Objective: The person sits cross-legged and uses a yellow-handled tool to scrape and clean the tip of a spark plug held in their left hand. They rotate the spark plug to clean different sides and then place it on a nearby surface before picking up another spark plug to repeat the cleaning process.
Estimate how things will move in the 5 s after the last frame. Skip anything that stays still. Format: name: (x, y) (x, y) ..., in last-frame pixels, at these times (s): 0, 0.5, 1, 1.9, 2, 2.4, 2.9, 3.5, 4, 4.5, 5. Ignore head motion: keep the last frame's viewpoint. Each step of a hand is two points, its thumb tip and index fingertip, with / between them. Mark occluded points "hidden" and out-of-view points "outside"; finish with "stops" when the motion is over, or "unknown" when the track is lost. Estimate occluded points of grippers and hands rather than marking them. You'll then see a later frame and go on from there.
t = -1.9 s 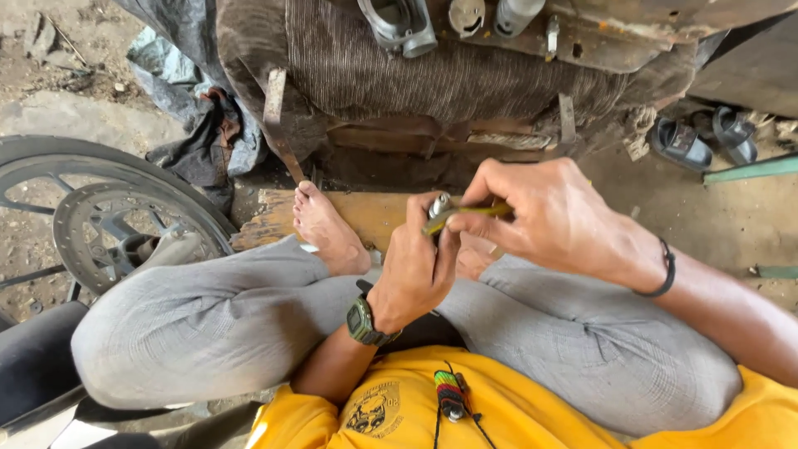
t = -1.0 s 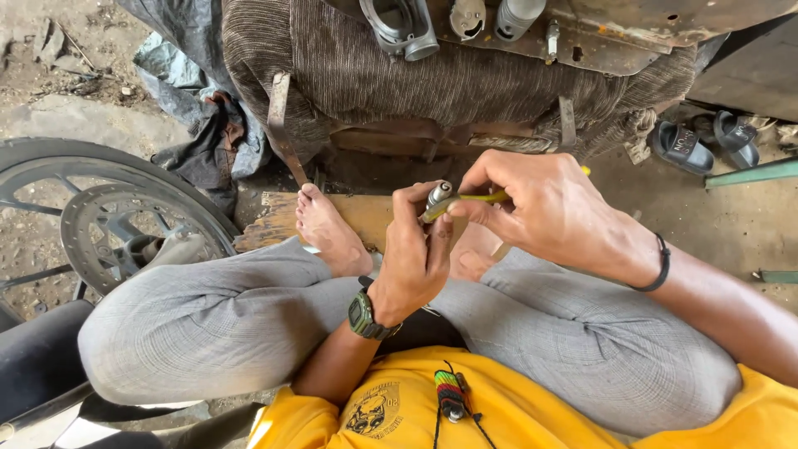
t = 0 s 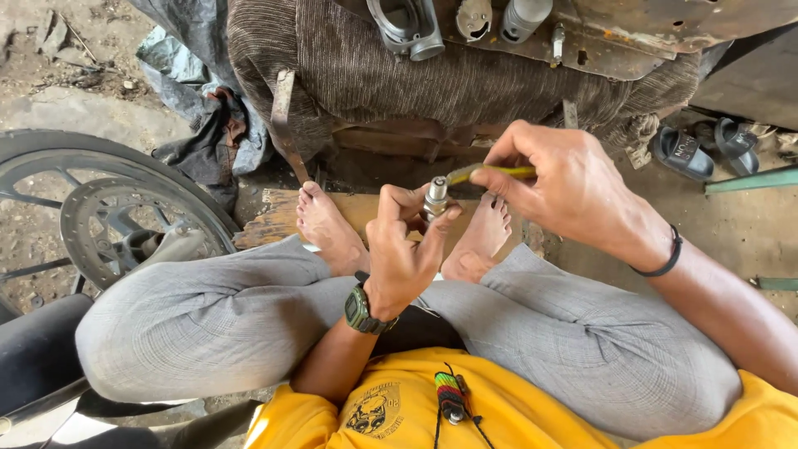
spark plug with shiny threads: (435, 200) (424, 184) (448, 185) (448, 200) (456, 204) (450, 205) (455, 206) (463, 220) (452, 206) (442, 205) (442, 210)
yellow-handled cleaning brush: (514, 172) (496, 177) (518, 163) (511, 196) (508, 207) (511, 203) (512, 202) (511, 198) (516, 189) (516, 193) (521, 183)
left hand: (458, 212)/(423, 213) (419, 192)/(443, 165) (444, 198)/(445, 162) (450, 217)/(462, 216) (458, 222)/(475, 193) (443, 223)/(472, 210) (447, 224)/(474, 193) (463, 233)/(475, 220) (450, 222)/(470, 233) (451, 218)/(458, 223) (449, 223)/(459, 228)
right hand: (477, 178)/(496, 167) (462, 185)/(471, 171) (472, 174)/(471, 159) (470, 201)/(443, 175) (469, 212)/(434, 182) (474, 206)/(445, 183) (473, 207)/(456, 189) (472, 202)/(476, 188) (476, 203)/(482, 194) (476, 204)/(490, 194) (478, 191)/(491, 183)

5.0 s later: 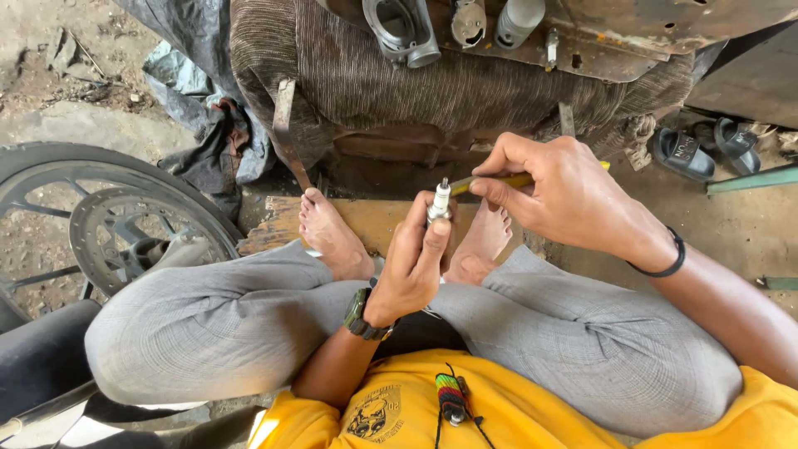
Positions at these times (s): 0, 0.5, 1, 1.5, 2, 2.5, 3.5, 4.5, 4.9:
spark plug with shiny threads: (439, 208) (454, 211) (450, 211) (449, 213) (460, 215) (454, 208) (460, 195) (534, 69) (549, 47)
spark plug with dark threads: (551, 47) (551, 47) (551, 47) (551, 47) (551, 47) (551, 47) (551, 47) (586, 28) (635, 44)
yellow-handled cleaning brush: (516, 181) (490, 191) (490, 192) (493, 191) (491, 185) (494, 167) (554, 124) (596, 57) (616, 106)
left hand: (445, 220)/(456, 226) (461, 222)/(457, 217) (445, 219)/(481, 221) (454, 222)/(463, 217) (455, 216)/(491, 208) (448, 218)/(465, 241) (458, 205)/(472, 213) (541, 83)/(525, 86) (557, 59)/(537, 52)
right hand: (474, 189)/(487, 181) (445, 218)/(456, 199) (452, 204)/(464, 211) (452, 202)/(461, 206) (452, 196)/(443, 199) (493, 165)/(482, 163) (528, 126)/(538, 127) (571, 49)/(571, 65) (605, 70)/(590, 75)

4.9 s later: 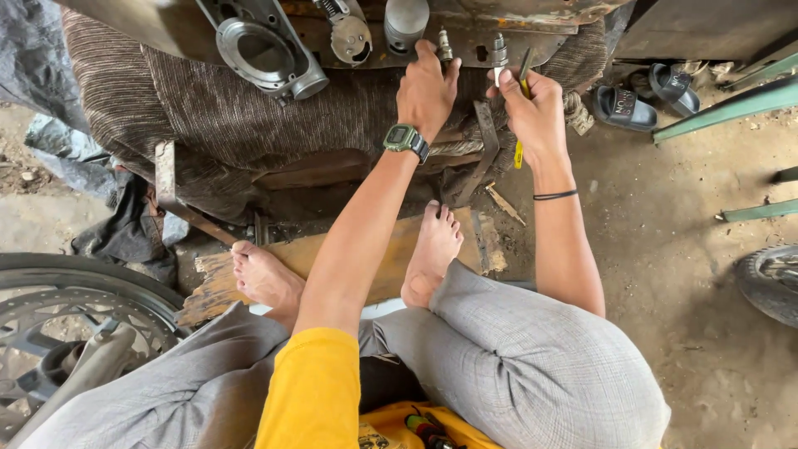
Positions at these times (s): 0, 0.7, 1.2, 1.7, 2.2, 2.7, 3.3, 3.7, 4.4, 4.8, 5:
spark plug with shiny threads: (445, 49) (446, 45) (460, 52) (472, 47) stops
spark plug with dark threads: (499, 64) (497, 78) (495, 87) (520, 95) (529, 102) (479, 125) (286, 338) hidden hidden hidden hidden
yellow-handled cleaning brush: (522, 106) (513, 129) (510, 138) (524, 147) (526, 154) (497, 159) (445, 204) (359, 272) (336, 267) (365, 258) (368, 262)
left hand: (457, 59)/(436, 55) (458, 50)/(437, 53) (455, 66)/(440, 55) (458, 53)/(454, 40) (455, 62)/(444, 42) (482, 131)/(495, 123) (395, 227)/(402, 219) (338, 307)/(332, 286) (297, 303)/(292, 288) (295, 313)/(300, 295) (277, 322)/(307, 286)
right hand: (501, 71)/(488, 76) (499, 87)/(487, 93) (500, 97)/(489, 102) (517, 109)/(506, 111) (519, 115)/(509, 115) (474, 144)/(470, 147) (441, 198)/(423, 207) (363, 279)/(370, 267) (297, 291)/(313, 266) (325, 271)/(338, 247) (333, 276)/(344, 254)

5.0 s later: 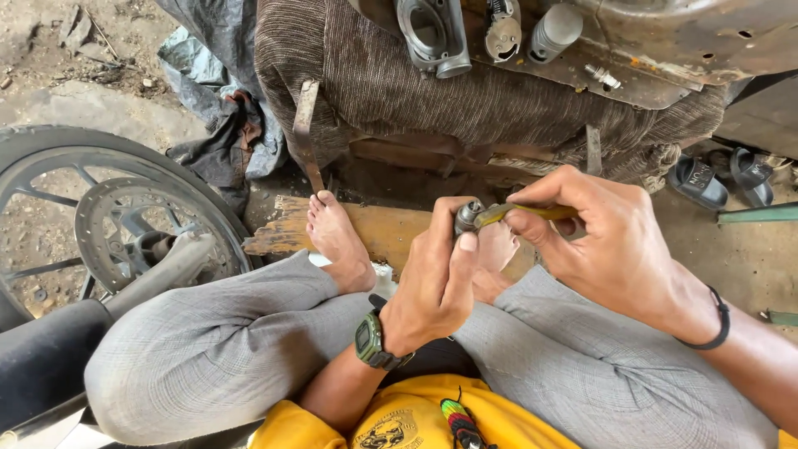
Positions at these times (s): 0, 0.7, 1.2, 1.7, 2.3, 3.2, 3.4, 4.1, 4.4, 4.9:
spark plug with dark threads: (466, 220) (473, 216) (484, 225) (484, 233) (486, 239) (479, 224) (481, 224) (484, 242) (491, 257) (488, 248)
yellow-handled cleaning brush: (546, 212) (548, 216) (550, 230) (561, 215) (540, 198) (549, 224) (556, 224) (543, 240) (551, 236) (550, 251)
left hand: (468, 234)/(476, 220) (481, 233)/(481, 213) (490, 242)/(490, 226) (486, 246)/(489, 251) (487, 245)/(488, 262) (492, 243)/(484, 218) (494, 244)/(485, 216) (491, 255)/(494, 242) (487, 263)/(512, 264) (486, 267)/(495, 237)
right hand: (511, 215)/(518, 202) (515, 225)/(526, 207) (512, 239)/(520, 219) (518, 233)/(523, 216) (516, 215)/(521, 202) (518, 232)/(528, 216) (520, 231)/(529, 212) (525, 246)/(504, 220) (526, 255)/(495, 221) (523, 257)/(487, 225)

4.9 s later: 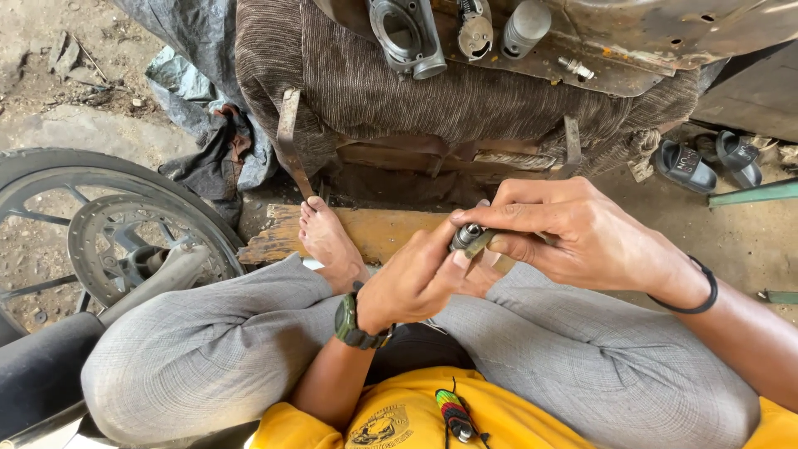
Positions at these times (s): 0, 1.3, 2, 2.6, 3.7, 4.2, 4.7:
spark plug with dark threads: (465, 237) (468, 237) (468, 249) (466, 229) (467, 221) (473, 261) (474, 259)
yellow-handled cleaning brush: (517, 233) (518, 227) (517, 221) (517, 227) (518, 212) (526, 224) (524, 235)
left hand: (463, 255)/(472, 227) (470, 260)/(468, 231) (466, 254)/(476, 277) (472, 246)/(467, 219) (473, 241)/(481, 218) (473, 279)/(474, 296) (475, 273)/(486, 279)
right hand: (493, 241)/(457, 212) (488, 242)/(460, 222) (497, 223)/(464, 225) (487, 238)/(455, 208) (494, 222)/(466, 200) (500, 235)/(469, 239) (505, 243)/(464, 241)

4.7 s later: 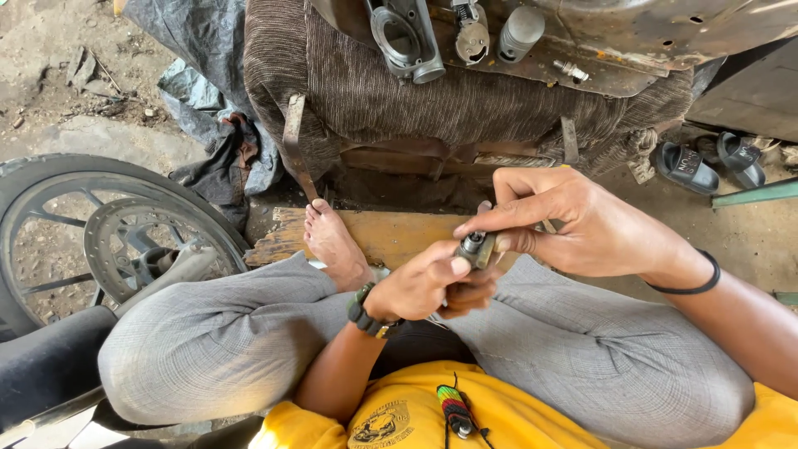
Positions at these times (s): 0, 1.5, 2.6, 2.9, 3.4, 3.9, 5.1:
spark plug with dark threads: (471, 247) (466, 224) (463, 226) (459, 217) (453, 212) (453, 215) (455, 205)
yellow-handled cleaning brush: (517, 220) (517, 213) (537, 198) (546, 188) (545, 193) (525, 201) (493, 205)
left hand: (472, 259)/(484, 267) (472, 239)/(469, 239) (473, 230)/(475, 245) (471, 226)/(472, 234) (468, 219)/(463, 227) (466, 219)/(460, 218) (463, 227)/(448, 221)
right hand: (500, 229)/(460, 226) (488, 225)/(456, 206) (492, 206)/(514, 207) (501, 196)/(517, 196) (498, 199)/(514, 199) (486, 204)/(501, 201) (481, 216)/(492, 208)

